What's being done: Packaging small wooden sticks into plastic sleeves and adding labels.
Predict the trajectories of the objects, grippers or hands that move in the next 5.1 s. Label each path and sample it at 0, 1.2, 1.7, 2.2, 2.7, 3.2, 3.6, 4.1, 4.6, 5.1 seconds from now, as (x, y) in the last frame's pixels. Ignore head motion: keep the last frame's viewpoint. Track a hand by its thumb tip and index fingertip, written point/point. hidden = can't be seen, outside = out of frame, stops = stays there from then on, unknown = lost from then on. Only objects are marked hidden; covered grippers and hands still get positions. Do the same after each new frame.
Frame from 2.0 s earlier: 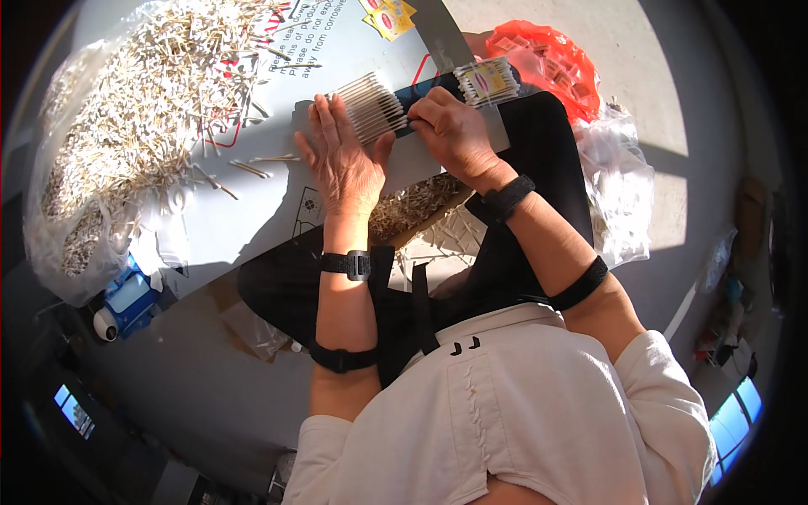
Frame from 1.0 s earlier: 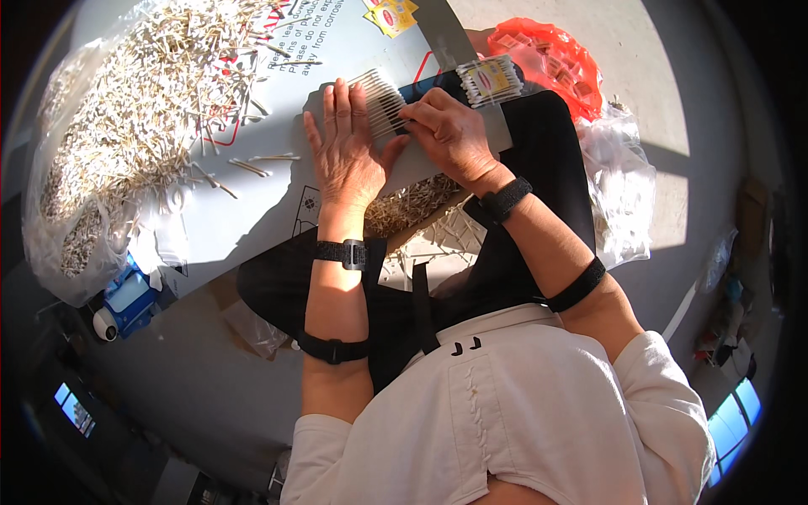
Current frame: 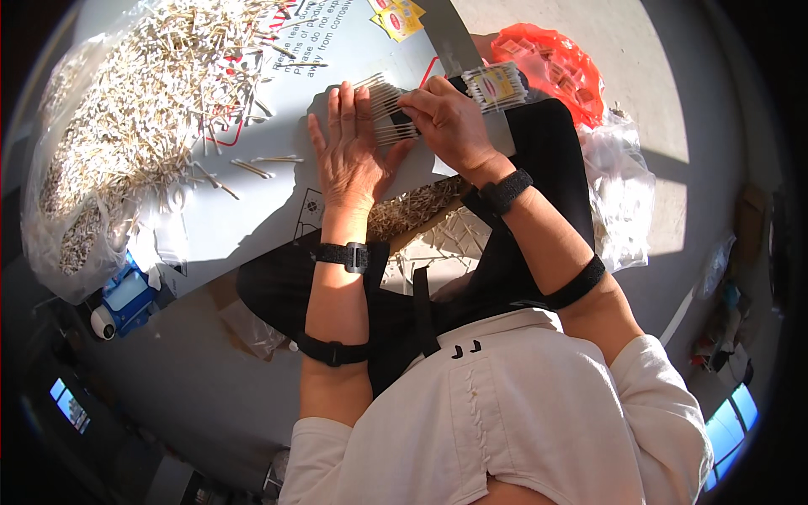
right hand: (408, 111)/(404, 100) (420, 130)/(415, 127) (409, 110)/(402, 102) (406, 104)/(397, 96) (404, 101)/(395, 93) (396, 93)/(387, 89) (401, 103)/(392, 98) (395, 102)/(388, 96) (373, 73)/(371, 67) (428, 100)/(417, 80)

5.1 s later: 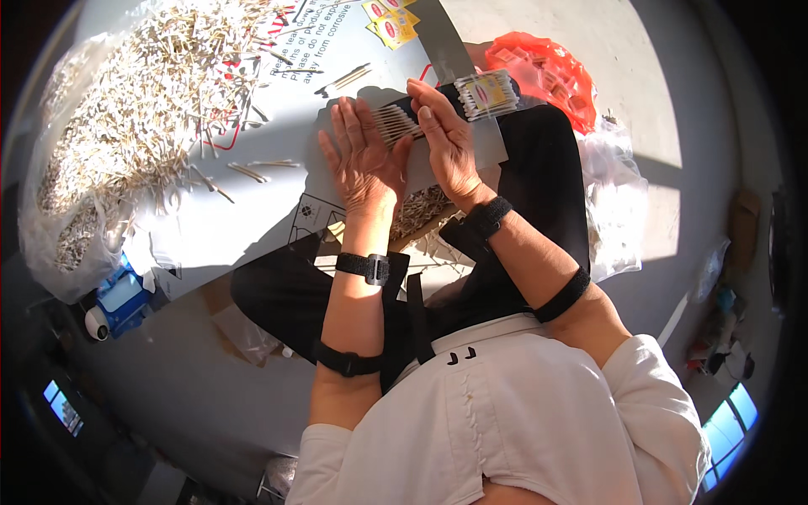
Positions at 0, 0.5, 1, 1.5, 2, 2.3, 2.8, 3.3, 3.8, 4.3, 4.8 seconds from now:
row of cotton swabs: (389, 124) (395, 117) (394, 115) (402, 120) (416, 114) (421, 113) (419, 112) (420, 113) (422, 113) (425, 112) (442, 107)
left hand: (409, 137)/(359, 99) (410, 126)/(368, 92) (405, 124)/(364, 91) (364, 108)/(333, 88) (417, 107)/(371, 74) (449, 143)/(410, 87) (452, 142)/(411, 88) unknown
right hand: (421, 107)/(411, 87) (435, 131)/(427, 118) (430, 119)/(426, 111) (436, 90)/(421, 73) (454, 92)/(444, 74) (458, 124)/(445, 104) (450, 120)/(444, 106) (451, 112)/(449, 112) (448, 107)/(444, 97) (464, 106)/(452, 67) (471, 96)/(462, 67)

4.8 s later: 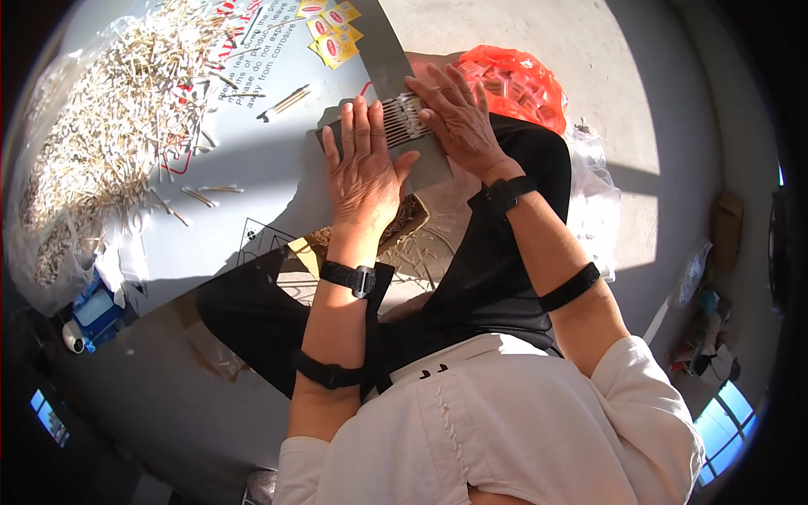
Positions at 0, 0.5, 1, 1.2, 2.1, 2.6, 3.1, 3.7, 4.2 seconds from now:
right hand: (418, 112)/(410, 81) (416, 113)/(408, 82) (419, 109)/(414, 76) (460, 80)/(466, 57) (432, 89)/(419, 81) (436, 89)/(420, 82) unknown

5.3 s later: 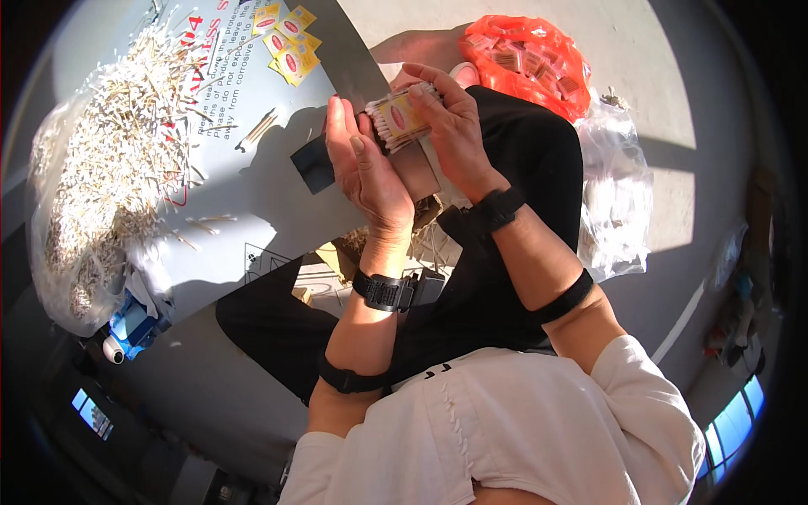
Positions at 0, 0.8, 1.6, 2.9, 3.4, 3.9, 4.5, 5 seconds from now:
small bunch of cotton swabs: (259, 129) (304, 166) (295, 187) (291, 161) hidden hidden hidden hidden
left hand: (350, 131)/(334, 100) (309, 170)/(302, 167) (223, 200)/(224, 213) (272, 155)/(270, 143) (281, 176)/(270, 167) (280, 179)/(273, 177) (256, 168)/(245, 146) (308, 186)/(291, 172)
right hand: (416, 86)/(406, 69) (327, 159)/(312, 145) (325, 174)/(322, 169) (331, 140)/(319, 128) (322, 147)/(310, 136) (329, 150)/(327, 147) (312, 136)/(303, 114) (329, 135)/(316, 117)

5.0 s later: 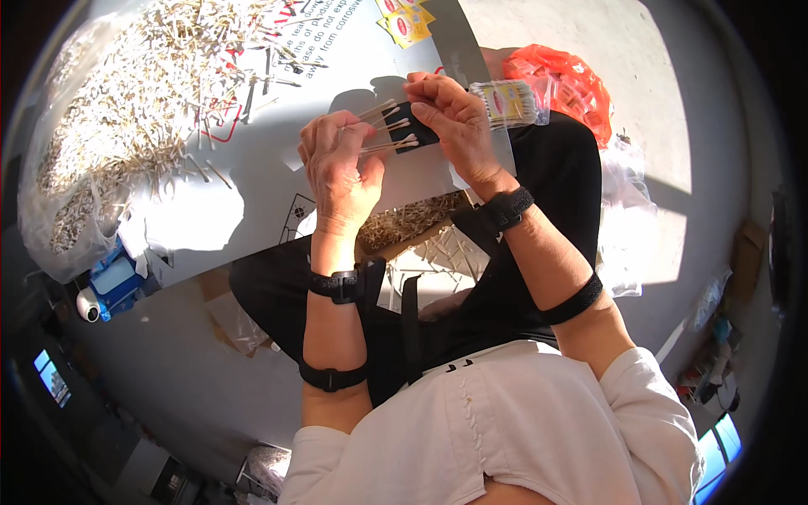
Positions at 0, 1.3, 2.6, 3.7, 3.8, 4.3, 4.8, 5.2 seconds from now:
left hand: (377, 150)/(368, 129) (419, 156)/(374, 106) (255, 116)/(243, 108) (271, 63)/(271, 68) (259, 71)/(264, 74) (286, 158)/(285, 146) (301, 122)/(294, 125) (331, 108)/(326, 106)

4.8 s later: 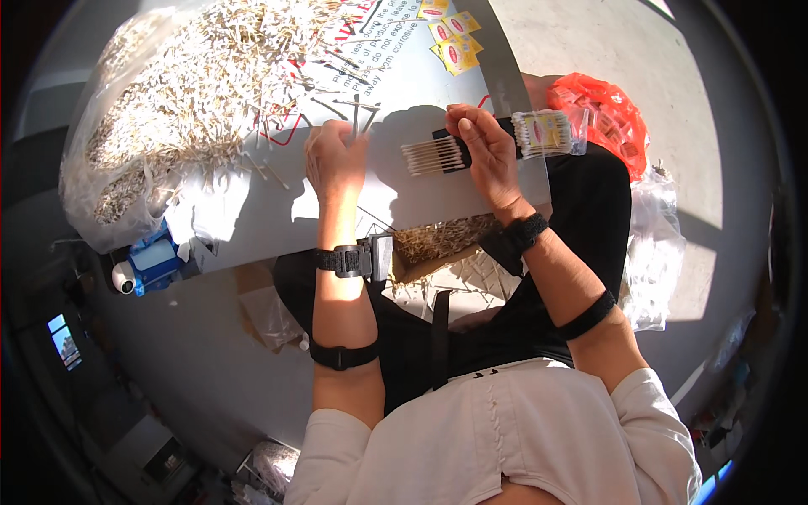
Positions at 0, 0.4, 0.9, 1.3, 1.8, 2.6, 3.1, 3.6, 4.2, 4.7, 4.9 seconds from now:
left hand: (358, 134)/(351, 137) (387, 124)/(382, 122) (383, 109)/(379, 113) (405, 130)/(405, 113) (343, 119)/(338, 121) (391, 116)/(393, 96) (407, 135)/(383, 102) unknown
right hand: (461, 121)/(450, 114) (462, 122)/(451, 114) (463, 122)/(450, 111) (472, 117)/(460, 99) (478, 115)/(467, 99) (468, 114)/(453, 97) (469, 115)/(457, 96) (471, 166)/(469, 160) stops

